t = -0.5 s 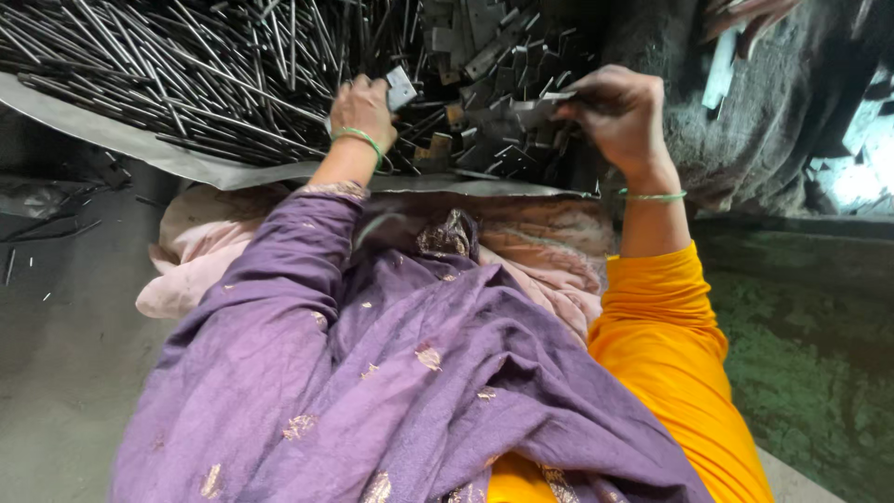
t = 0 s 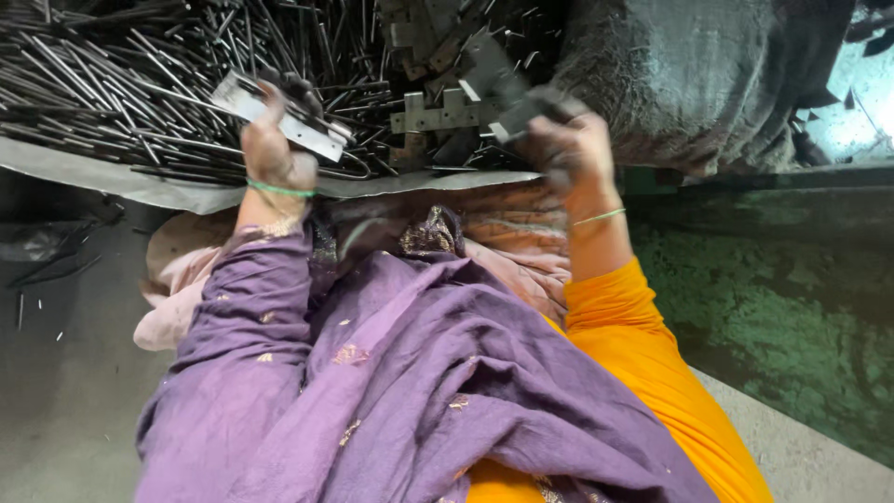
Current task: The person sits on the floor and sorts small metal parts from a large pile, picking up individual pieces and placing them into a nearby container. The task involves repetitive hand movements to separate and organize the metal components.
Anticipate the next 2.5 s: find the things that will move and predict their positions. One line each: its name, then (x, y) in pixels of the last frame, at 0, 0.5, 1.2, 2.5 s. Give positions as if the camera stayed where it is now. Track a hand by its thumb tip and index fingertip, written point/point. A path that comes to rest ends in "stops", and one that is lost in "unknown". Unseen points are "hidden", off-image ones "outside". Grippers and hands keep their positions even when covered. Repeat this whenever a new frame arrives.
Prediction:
shiny silver hinge leaf: (281, 117) (390, 175) (666, 12) hidden
dark gray hinge leaf: (500, 88) (415, 195) (669, 28) hidden
left hand: (277, 82)/(288, 75) (383, 138)/(415, 148) (273, 139)/(228, 105) (269, 122)/(261, 110)
right hand: (541, 119)/(543, 93) (424, 213)/(409, 180) (647, 46)/(655, 29) (464, 138)/(470, 135)

